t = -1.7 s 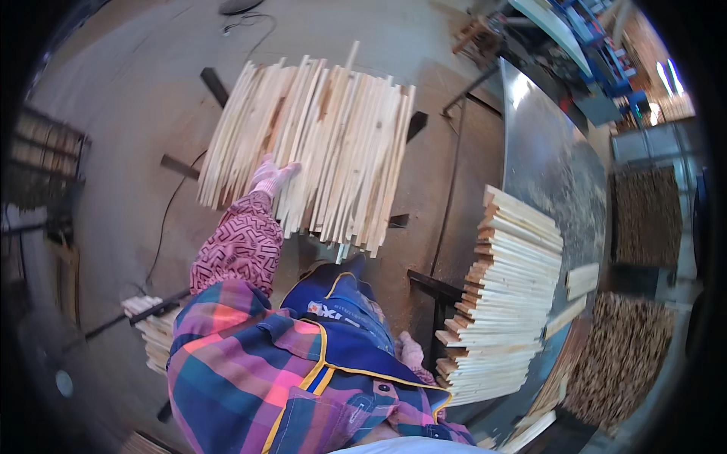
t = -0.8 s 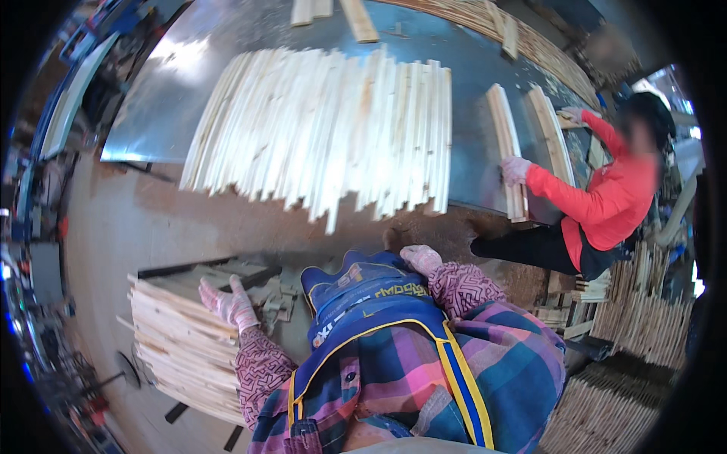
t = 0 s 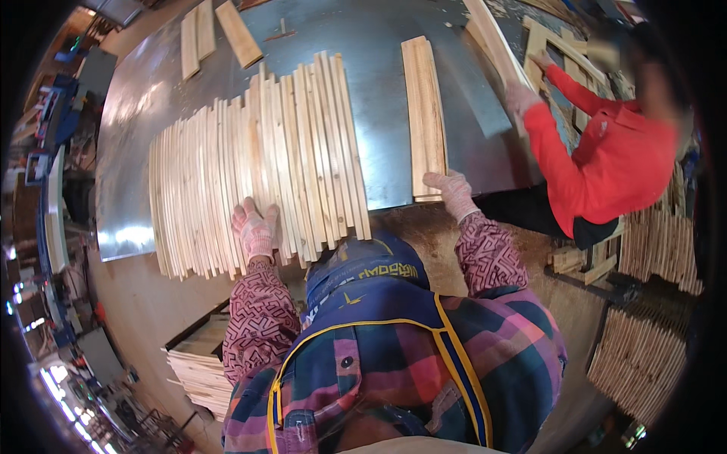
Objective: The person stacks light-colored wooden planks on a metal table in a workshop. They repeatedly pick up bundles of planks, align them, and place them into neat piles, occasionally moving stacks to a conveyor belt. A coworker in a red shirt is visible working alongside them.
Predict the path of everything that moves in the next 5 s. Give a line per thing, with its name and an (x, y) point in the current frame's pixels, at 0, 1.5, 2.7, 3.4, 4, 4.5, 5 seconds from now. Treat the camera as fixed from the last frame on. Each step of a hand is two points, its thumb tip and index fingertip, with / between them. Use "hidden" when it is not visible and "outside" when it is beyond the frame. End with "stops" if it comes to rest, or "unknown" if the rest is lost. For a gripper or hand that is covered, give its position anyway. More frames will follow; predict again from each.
bundle of pale wooden planks: (425, 117) (253, 161) (255, 160) (262, 154) (265, 145) (269, 160) (264, 155)
bundle of pale wooden planks: hidden (490, 108) (490, 108) (490, 108) (476, 105) (369, 150) (362, 151)
left hand: (274, 208)/(246, 200) (284, 220)/(270, 212) (287, 207)/(263, 200) (287, 211)/(258, 204) (282, 217)/(256, 213) (283, 215)/(255, 207) (280, 222)/(253, 216)
right hand: (426, 178)/(435, 176) (365, 153)/(368, 143) (310, 273)/(311, 248) (418, 178)/(437, 156) (470, 155)/(494, 147) (382, 191)/(373, 204) (461, 141)/(482, 137)

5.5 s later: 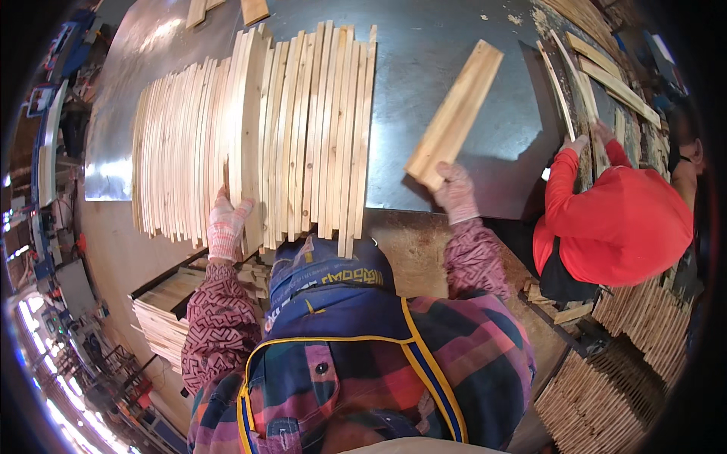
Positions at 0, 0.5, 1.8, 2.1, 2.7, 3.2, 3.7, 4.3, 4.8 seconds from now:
bundle of pale wooden planks: (247, 125) (250, 131) (249, 118) (249, 121) (253, 125) (257, 122) (250, 126) (240, 141) (243, 125)
bundle of pale wooden planks: hidden (517, 104) (520, 106) (507, 109) (464, 185) (476, 194) (454, 274) (392, 192) (316, 142)
left hand: (250, 200)/(227, 186) (254, 195)/(229, 181) (251, 197)/(230, 182) (251, 199)/(230, 185) (261, 192)/(236, 176) (264, 186)/(240, 171) (265, 191)/(224, 159) (371, 240)/(363, 209) (259, 174)/(237, 152)
right hand: (442, 163)/(434, 155) (424, 182)/(402, 179) (501, 170)/(507, 172) (477, 159)/(485, 159) (442, 235)/(452, 235) (472, 241)/(468, 234) (432, 302)/(431, 289) (351, 282)/(363, 264) (318, 222)/(335, 205)

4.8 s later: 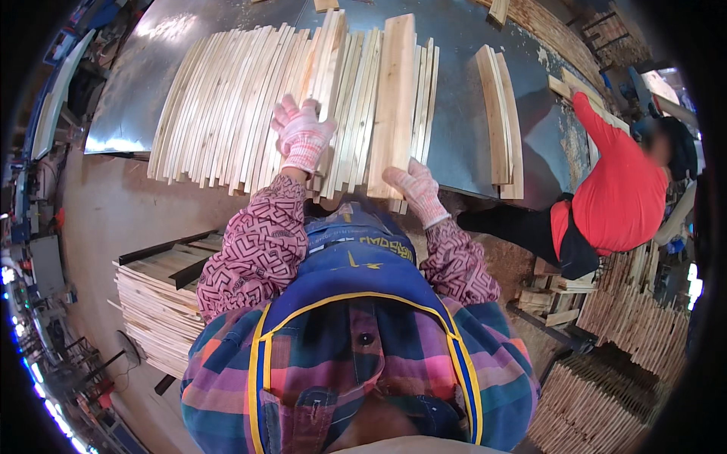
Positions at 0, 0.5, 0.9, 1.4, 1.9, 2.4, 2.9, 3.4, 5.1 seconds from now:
bundle of pale wooden planks: (326, 79) (332, 79) (334, 77) (338, 80) (340, 81) (339, 86) (345, 80) hidden (344, 87)
bundle of pale wooden planks: (394, 104) (342, 88) (343, 85) (347, 87) hidden hidden hidden hidden hidden
bundle of pale wooden planks: (500, 119) (500, 119) (497, 117) (484, 109) (362, 93) (398, 115) (384, 119) (371, 113) hidden
left hand: (331, 124)/(312, 102) (339, 129)/(308, 92) (331, 135)/(301, 97) (337, 131)/(304, 96) (354, 128)/(312, 95) stops
right hand: (381, 174)/(391, 167) (457, 127)/(473, 119) (499, 165)/(517, 167) (475, 140)/(482, 148) (341, 148)/(357, 135) (406, 133)/(389, 144) (393, 144)/(390, 151) (371, 158)/(376, 154) (377, 145)/(375, 155)

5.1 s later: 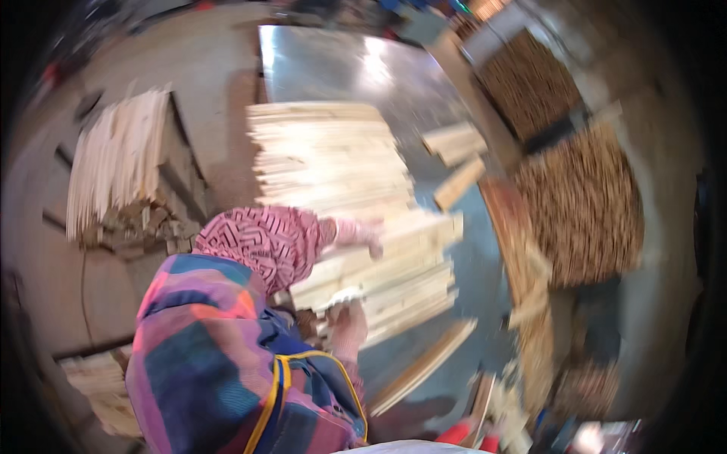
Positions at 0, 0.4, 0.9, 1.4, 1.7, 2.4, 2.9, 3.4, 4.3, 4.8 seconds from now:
bundle of pale wooden planks: (386, 255) (219, 154) (65, 139) (88, 171) (91, 166) hidden hidden hidden hidden hidden
wide pale wooden plank: (423, 365) (423, 365) (423, 365) (423, 365) (423, 365) (422, 365) (403, 342) (361, 260) (356, 262) (369, 270)
knotty wooden plank: hidden hidden hidden hidden hidden (429, 369) (410, 349) (369, 271) (375, 286) (400, 324)
left hand: (373, 254)/(383, 226) (208, 170)/(239, 132) (67, 166)/(52, 150) (99, 179)/(86, 176) (108, 167)/(96, 158) (308, 256)/(316, 223) (329, 274)/(334, 245) (331, 260)/(325, 273) (309, 273)/(308, 267) (332, 285)/(330, 266)
right hand: (353, 303)/(344, 306) (267, 246)/(267, 238) (200, 198)/(205, 198) (187, 205)/(193, 204) (191, 248)/(197, 248) (383, 402)/(391, 418) (352, 362)/(354, 356) (321, 300)/(315, 294) (319, 309)/(326, 311) (357, 352)/(351, 358)

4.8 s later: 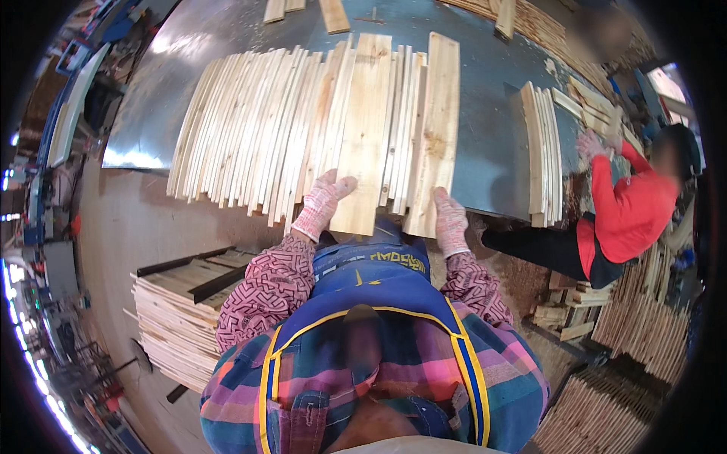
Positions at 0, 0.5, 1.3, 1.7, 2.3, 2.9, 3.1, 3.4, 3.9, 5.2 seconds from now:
wide pale wooden plank: (363, 134) (335, 129) (361, 102) (349, 127) (341, 131) (311, 136) (309, 128) (320, 143) stops
knotty wooden plank: (435, 134) (482, 146) hidden hidden hidden hidden hidden hidden hidden hidden
bundle of pale wooden planks: (542, 153) (542, 153) (545, 148) (518, 157) (488, 169) (466, 134) (409, 133) (382, 136) (386, 147) (387, 139)
left hand: (356, 181)/(340, 170) (448, 185)/(439, 155) (368, 148)/(354, 124) (355, 158)/(337, 141) (349, 158)/(340, 148) (310, 173)/(298, 156) (321, 161)/(295, 132) (400, 191)/(362, 160) (389, 191)/(357, 161) (375, 187)/(349, 166)
right hand: (438, 191)/(441, 198) (467, 215)/(472, 219) (538, 192)/(564, 189) (507, 201)/(509, 200) (490, 223)/(479, 215) (472, 223)/(458, 204) (398, 208)/(434, 187) (375, 216)/(417, 189) (399, 204)/(418, 194) (410, 153)/(395, 156)

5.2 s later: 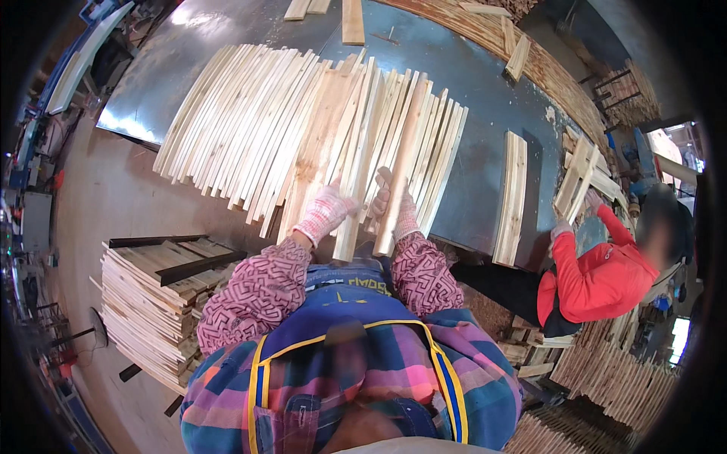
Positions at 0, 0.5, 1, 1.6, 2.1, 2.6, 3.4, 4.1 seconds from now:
wide pale wooden plank: (318, 148) (318, 148) (326, 143) (338, 168) (319, 116) (304, 157) (346, 159) (251, 91)
left hand: (359, 203)/(338, 178) (361, 203)/(347, 174) (332, 183)/(312, 154) (326, 173)/(331, 170) (294, 150)/(292, 134) (298, 116)/(307, 112) (348, 160)/(364, 150) (245, 119)/(225, 102)
right hand: (399, 176)/(384, 176) (367, 172)/(391, 169) (368, 175)/(396, 173) (367, 174)/(400, 171) (368, 176)/(400, 172) (360, 168)/(385, 163) (391, 185)/(387, 185) (410, 231)/(413, 221)

